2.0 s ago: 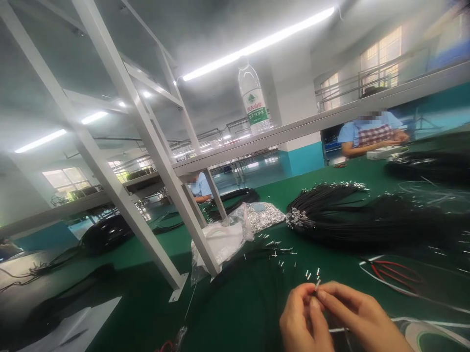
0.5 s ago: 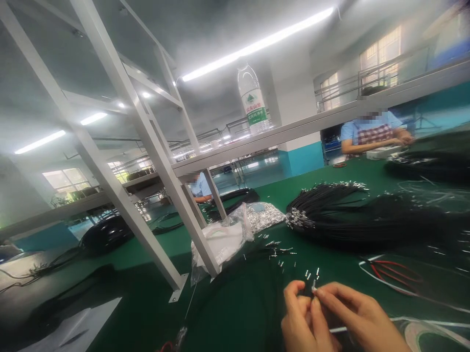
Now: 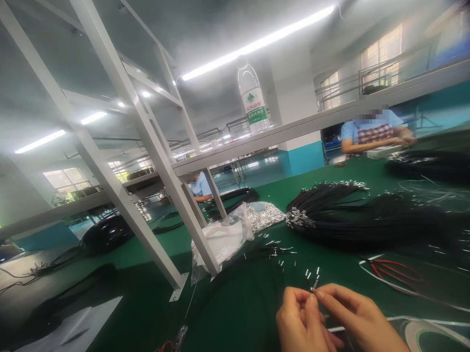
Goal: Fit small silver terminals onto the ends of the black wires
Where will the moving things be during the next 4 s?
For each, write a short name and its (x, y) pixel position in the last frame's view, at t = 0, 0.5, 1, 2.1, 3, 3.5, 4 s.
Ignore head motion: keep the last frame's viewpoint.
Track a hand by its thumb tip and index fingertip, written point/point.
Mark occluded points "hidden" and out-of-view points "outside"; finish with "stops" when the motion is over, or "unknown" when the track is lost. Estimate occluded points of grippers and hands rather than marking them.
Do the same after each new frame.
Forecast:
black wire: (311, 292) (312, 293) (313, 292) (317, 302) (319, 294) (267, 276) hidden
thin white tape strip: (337, 329) (338, 329) (340, 330) (333, 327) (336, 335) (346, 316) (353, 301)
left hand: (308, 288)/(314, 307) (309, 285)/(318, 310) (309, 285)/(320, 312) (316, 289)/(326, 318) (322, 301)/(325, 298) (275, 277)/(271, 271) (314, 322)/(322, 322)
right hand: (313, 291)/(313, 311) (315, 291)/(317, 313) (313, 289)/(313, 307) (316, 292)/(320, 313) (321, 285)/(322, 296) unknown

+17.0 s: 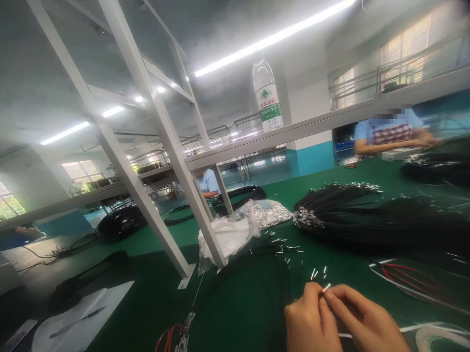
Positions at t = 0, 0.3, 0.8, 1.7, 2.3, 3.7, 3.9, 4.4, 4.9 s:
thin white tape strip: (346, 335) (343, 335) (339, 333) (339, 331) (343, 331) (350, 338) (354, 349) (350, 341) (341, 324)
left hand: (316, 301)/(328, 300) (317, 300)/(318, 288) (315, 293)/(323, 306) (313, 291)/(324, 305) (321, 284)/(324, 303) (327, 283)/(331, 315) (322, 283)/(330, 318) (320, 287)/(323, 327) (335, 291)/(328, 306)
right hand: (324, 295)/(322, 307) (322, 294)/(319, 304) (324, 292)/(320, 300) (325, 291)/(318, 298) (327, 289)/(318, 293) (328, 286)/(326, 300) (327, 286)/(330, 305) (328, 289)/(335, 311) (334, 277)/(332, 294)

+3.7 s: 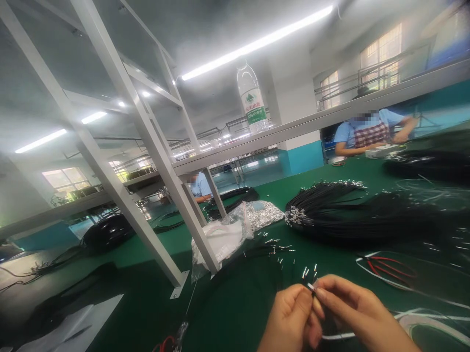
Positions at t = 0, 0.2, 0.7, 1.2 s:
thin white tape strip: (336, 336) (340, 347) (336, 339) (328, 323)
left hand: (313, 284)/(318, 315) (308, 284)/(318, 318) (307, 288)/(312, 328) (322, 291)/(317, 306)
right hand: (314, 286)/(314, 299) (313, 287)/(318, 305) (315, 289)/(323, 311) (320, 277)/(320, 293)

